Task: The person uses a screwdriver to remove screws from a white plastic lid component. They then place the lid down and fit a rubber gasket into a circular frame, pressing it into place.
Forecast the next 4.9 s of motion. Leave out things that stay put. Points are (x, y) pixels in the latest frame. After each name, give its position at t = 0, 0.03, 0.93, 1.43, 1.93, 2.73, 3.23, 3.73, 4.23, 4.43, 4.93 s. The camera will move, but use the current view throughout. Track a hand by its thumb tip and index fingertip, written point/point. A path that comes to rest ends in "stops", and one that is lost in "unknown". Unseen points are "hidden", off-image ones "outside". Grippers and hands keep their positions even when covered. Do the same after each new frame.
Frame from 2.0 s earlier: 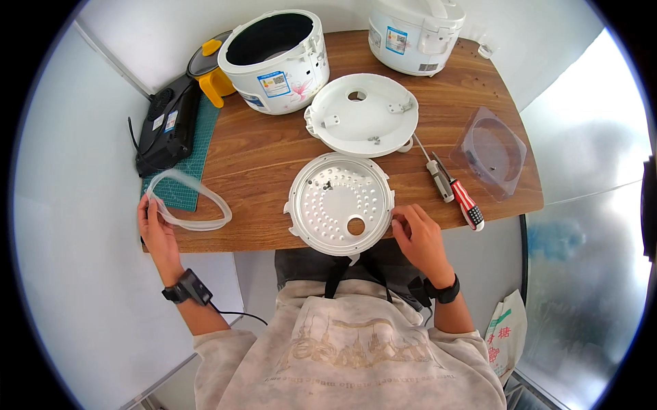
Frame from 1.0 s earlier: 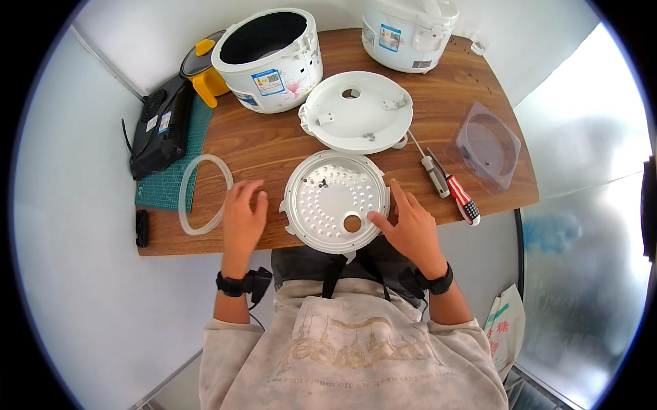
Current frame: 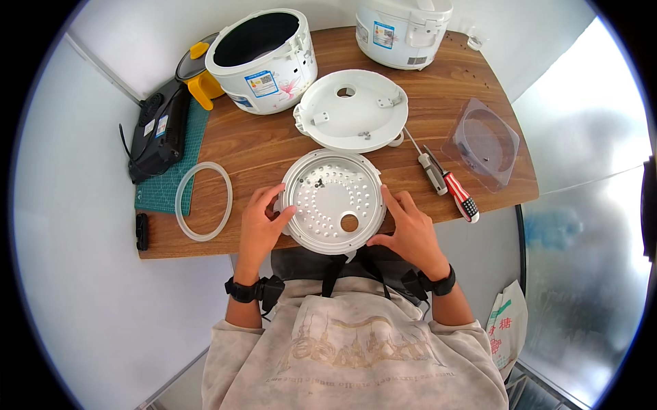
white plastic ring frame: (332, 202) (331, 202) (300, 215) (272, 221) (231, 216) (243, 197) (243, 200) (256, 200) (285, 204) (310, 205) (334, 202)
dimpled metal lid plate: (333, 202) (333, 202) (333, 202) (333, 202) (334, 201) (363, 204) (363, 202) (372, 205) (385, 208) (378, 209) (355, 209)
left hand: (293, 209)/(284, 187) (293, 209)/(284, 187) (255, 223)/(248, 204) (227, 222)/(222, 213) (192, 225)/(187, 215) (201, 205)/(197, 199) (202, 208)/(197, 200) (213, 205)/(208, 197) (242, 203)/(236, 194) (268, 201)/(262, 191) (291, 189)/(289, 181)
right hand: (371, 243)/(385, 188) (371, 243)/(384, 188) (346, 260)/(354, 198) (335, 252)/(338, 200) (361, 247)/(353, 228) (409, 238)/(409, 236) (391, 230)/(386, 246) (407, 232)/(400, 245) (422, 236)/(416, 248) (419, 238)/(412, 250) (399, 233)/(394, 248)

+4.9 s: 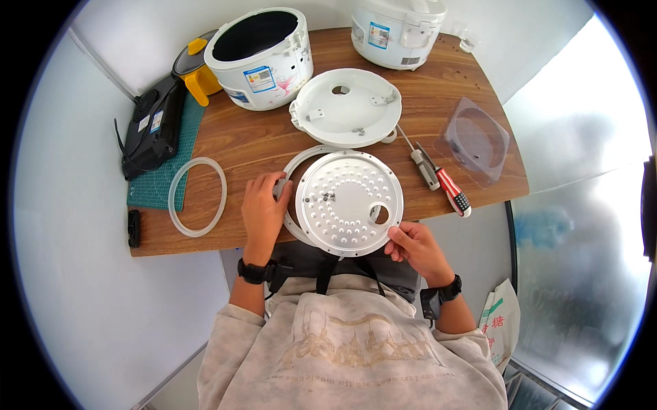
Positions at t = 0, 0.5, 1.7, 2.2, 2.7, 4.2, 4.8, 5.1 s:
translucent rubber gasket: (197, 197) (197, 197) (195, 197) (175, 187) (222, 214) (270, 202) stops
white plastic ring frame: (327, 197) (325, 196) (272, 195) stops
dimpled metal lid plate: (349, 203) (358, 203) (371, 191) (363, 184) stops
left hand: (285, 185)/(283, 176) (280, 191)/(274, 182) (220, 218)/(217, 213) (171, 210)/(168, 204) (177, 194)/(186, 176) (240, 189)/(239, 186) (245, 190)/(244, 195) (242, 184)/(239, 188)
right hand: (392, 227)/(387, 242) (401, 229)/(394, 242) (412, 217)/(406, 233) (417, 214)/(413, 235) (358, 218)/(363, 208) (309, 172)/(306, 164) (300, 180)/(295, 165) (304, 175)/(297, 159)

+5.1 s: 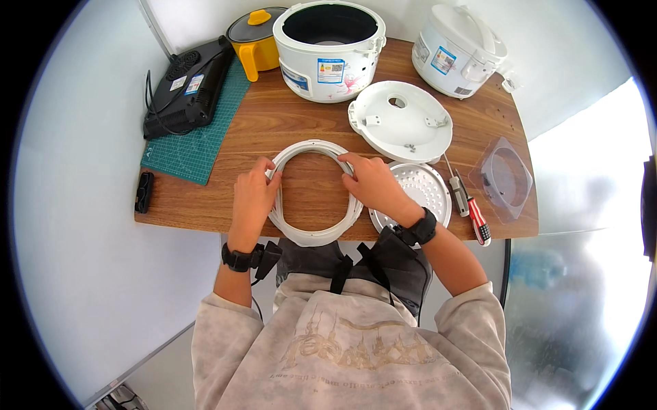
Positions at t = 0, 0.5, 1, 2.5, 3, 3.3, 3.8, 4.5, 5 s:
translucent rubber gasket: (313, 196) (313, 193) (313, 192) (314, 194) (314, 194) (317, 192) (314, 194) (315, 184) (318, 179)
left hand: (279, 172)/(274, 175) (274, 169)/(268, 170) (274, 169)/(267, 170) (281, 166)/(274, 164) (282, 171)/(275, 163) (269, 188)/(262, 185) (279, 200)/(280, 194) (292, 222)/(281, 213) (294, 214)/(289, 207)
right hand: (348, 177)/(342, 159) (346, 174)/(350, 163) (349, 175)/(353, 166) (342, 160)/(344, 156) (336, 155)/(338, 153) (346, 162)/(354, 163) (357, 213)/(348, 198) (348, 213)/(352, 204) (351, 204)/(343, 197)

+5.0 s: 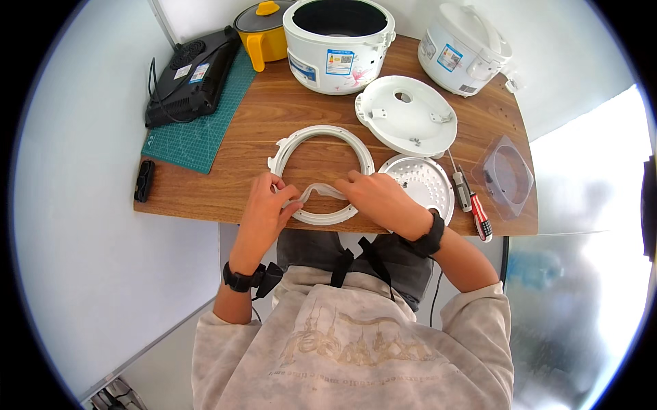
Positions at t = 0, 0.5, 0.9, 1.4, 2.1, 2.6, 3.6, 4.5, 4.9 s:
left hand: (298, 204)/(293, 198) (304, 200)/(301, 193) (302, 201)/(302, 195) (306, 204)/(302, 198) (307, 203)/(307, 199) (301, 205)/(304, 203) (320, 217)/(323, 206) (313, 211)/(320, 203) (312, 209)/(321, 201)
right hand: (356, 196)/(348, 188) (354, 195)/(349, 194) (351, 193)/(349, 189) (351, 194)/(344, 188) (331, 203)/(334, 194) (346, 201)/(337, 197) (345, 199)/(343, 197) (342, 201)/(343, 199) (349, 196)/(340, 193)

